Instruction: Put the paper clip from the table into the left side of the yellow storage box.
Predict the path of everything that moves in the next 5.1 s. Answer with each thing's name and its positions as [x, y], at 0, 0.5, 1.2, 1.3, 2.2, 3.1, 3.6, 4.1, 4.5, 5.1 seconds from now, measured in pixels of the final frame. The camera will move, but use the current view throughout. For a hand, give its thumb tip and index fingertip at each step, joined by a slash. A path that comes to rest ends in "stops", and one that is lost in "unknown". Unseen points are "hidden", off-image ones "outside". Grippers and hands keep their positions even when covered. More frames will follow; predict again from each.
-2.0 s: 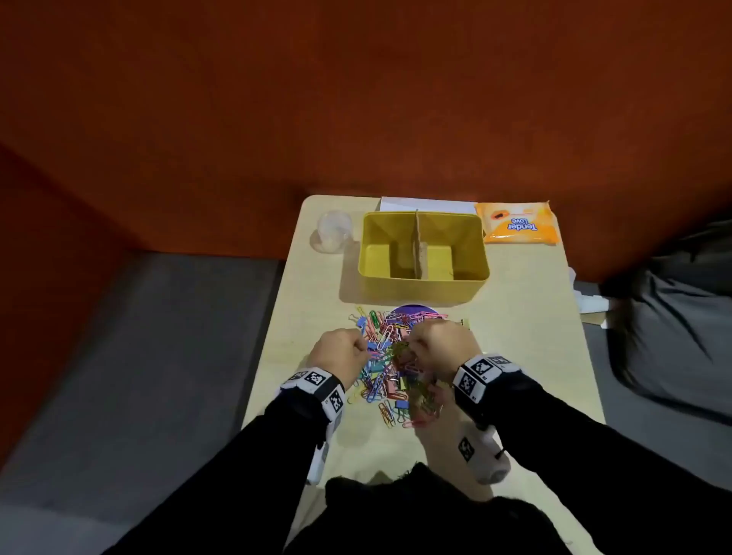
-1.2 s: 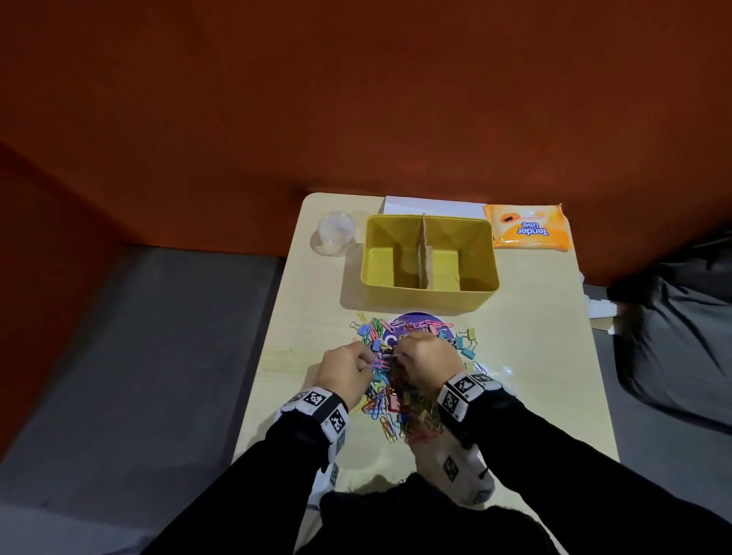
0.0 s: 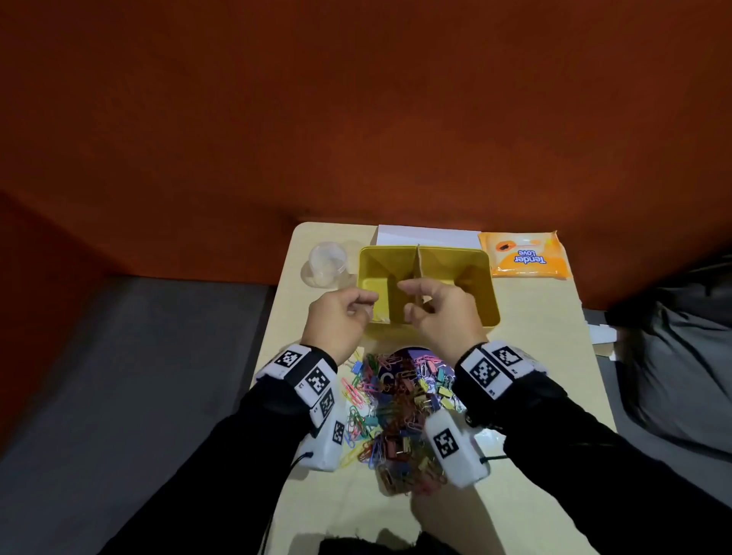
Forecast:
left hand: [366, 308]/[378, 297] [348, 390]/[356, 380] [353, 393]/[353, 395] [354, 394]/[354, 395] [358, 355]/[348, 358] [347, 426]/[357, 414] [360, 423]/[357, 413] [341, 407]/[340, 416] [343, 412]/[339, 403] [351, 359]/[347, 379]
right hand: [408, 306]/[398, 284] [407, 394]/[400, 389] [388, 384]/[383, 379] [392, 387]/[389, 387] [396, 378]/[392, 379] [397, 465]/[382, 447] [407, 437]/[397, 426] [388, 456]/[365, 449] [380, 428]/[372, 423] [406, 369]/[385, 369]

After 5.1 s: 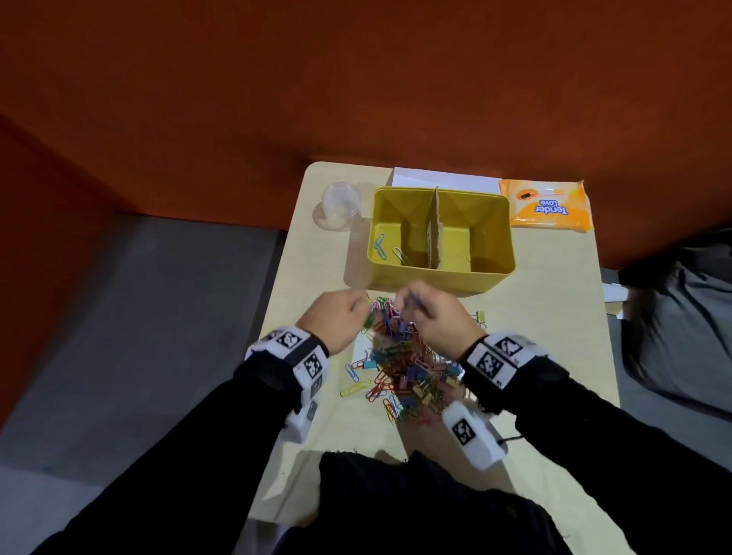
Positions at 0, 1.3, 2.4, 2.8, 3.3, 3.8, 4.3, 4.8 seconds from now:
left hand: [362, 299]/[358, 318] [360, 355]/[365, 353] [353, 361]/[353, 356] [346, 371]/[346, 364] [347, 374]/[348, 369] [355, 368]/[361, 380] [363, 383]/[349, 376] [354, 383]/[349, 379]
right hand: [417, 311]/[396, 310] [397, 409]/[377, 391] [410, 382]/[399, 358] [387, 405]/[374, 394] [388, 375]/[383, 367] [420, 361]/[400, 356] [403, 374]/[395, 377] [389, 395]/[396, 396]

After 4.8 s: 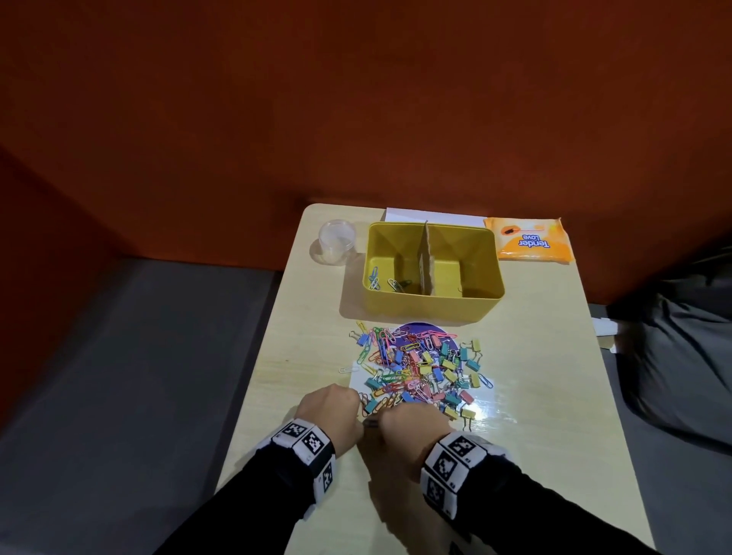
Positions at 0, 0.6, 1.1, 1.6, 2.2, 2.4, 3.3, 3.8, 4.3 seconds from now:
bunch of paper clips, mostly yellow: hidden [358, 336] [374, 278] hidden hidden hidden hidden hidden hidden
bunch of paper clips, mostly red: hidden [425, 333] [434, 287] hidden hidden hidden hidden hidden hidden
left hand: [350, 415]/[345, 412] [361, 311]/[361, 319] [380, 255]/[384, 257] [370, 268]/[383, 271] [377, 344]/[395, 336] [380, 347]/[386, 345] [374, 342]/[363, 345] [372, 339]/[378, 338] [376, 336]/[373, 343]
right hand: [387, 426]/[394, 428] [419, 318]/[415, 325] [420, 279]/[415, 266] [410, 278]/[397, 261] [415, 338]/[404, 330] [419, 340]/[408, 330] [417, 346]/[404, 340] [440, 339]/[420, 324] [441, 334]/[430, 337]

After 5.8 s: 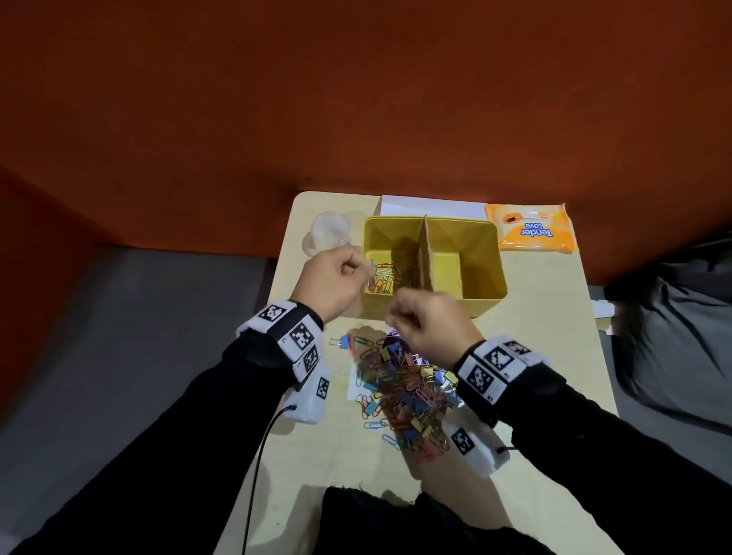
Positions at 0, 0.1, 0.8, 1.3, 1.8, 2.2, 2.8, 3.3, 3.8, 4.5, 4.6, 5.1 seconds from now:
bunch of paper clips, mostly pink: hidden hidden hidden hidden hidden hidden hidden hidden [422, 353] [426, 354] [425, 350] [434, 318]
left hand: [365, 269]/[370, 276] [357, 293]/[355, 304] [363, 329]/[367, 321] [365, 324]/[370, 332] [373, 341]/[369, 337] [372, 341]/[369, 340] [365, 338]/[361, 336] [344, 350]/[359, 360] [355, 350]/[346, 360] [360, 345]/[356, 360] [360, 339]/[357, 355] [376, 293]/[368, 296]
right hand: [392, 317]/[387, 318] [393, 336]/[384, 336] [404, 341]/[386, 329] [426, 345]/[412, 333] [415, 336]/[405, 325] [405, 350]/[406, 329] [418, 338]/[417, 333] [422, 338]/[422, 341] [404, 362]/[413, 357] [413, 359]/[416, 365] [408, 363]/[416, 366] [431, 311]/[432, 298]

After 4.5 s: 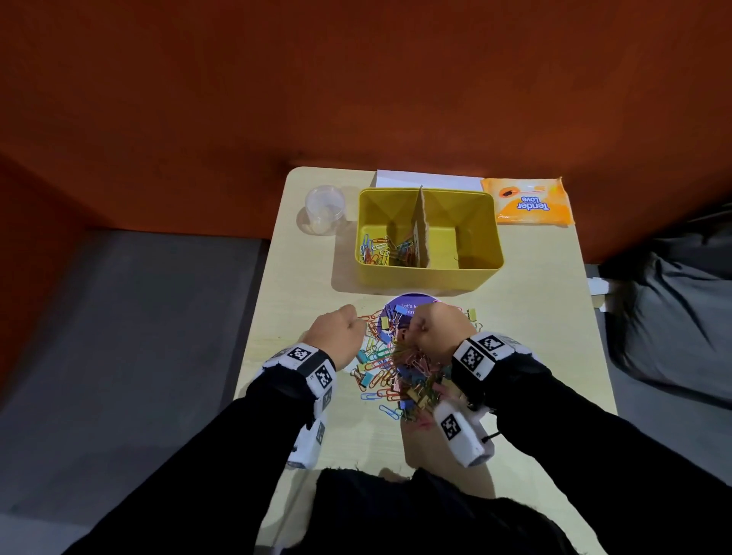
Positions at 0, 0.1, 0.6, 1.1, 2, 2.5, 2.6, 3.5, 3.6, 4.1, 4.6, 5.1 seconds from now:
bunch of paper clips, mostly pink: [422, 326] [420, 322] [429, 287] [425, 242] hidden hidden hidden hidden hidden hidden hidden hidden
left hand: [356, 318]/[352, 332] [355, 312]/[353, 327] [371, 264]/[363, 265] [376, 224]/[386, 222] [368, 317]/[371, 311] [361, 317]/[368, 322] [360, 316]/[367, 322] [364, 324]/[373, 319] [368, 322]/[382, 314] [377, 323]/[376, 333] [371, 340]/[369, 333] [370, 339]/[360, 336]
right hand: [409, 331]/[412, 337] [404, 334]/[412, 337] [426, 280]/[427, 266] [410, 230]/[406, 217] [420, 323]/[410, 326] [401, 341]/[395, 339] [391, 351]/[385, 342] [393, 345]/[388, 339] [395, 341]/[384, 332] [409, 334]/[400, 334] [382, 351]/[377, 342] [386, 348]/[385, 346]

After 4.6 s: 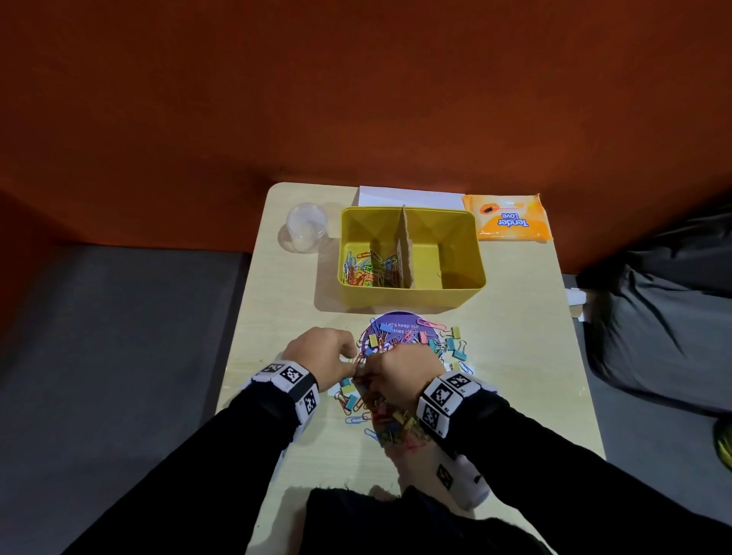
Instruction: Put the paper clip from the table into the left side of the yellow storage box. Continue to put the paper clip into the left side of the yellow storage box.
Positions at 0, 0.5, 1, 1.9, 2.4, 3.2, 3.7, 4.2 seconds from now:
bunch of red and green paper clips: hidden hidden hidden hidden hidden [409, 354] [416, 261] hidden
left hand: [356, 361]/[354, 353] [355, 360]/[344, 357] [346, 354]/[347, 354] [368, 356]/[352, 345] [357, 351]/[353, 348] [342, 313]/[340, 337] [360, 243]/[370, 246] [345, 254]/[360, 252]
right hand: [366, 373]/[362, 363] [370, 369]/[370, 367] [375, 360]/[375, 345] [406, 339]/[405, 351] [415, 345]/[412, 348] [390, 333]/[391, 351] [398, 243]/[392, 241] [388, 255]/[378, 243]

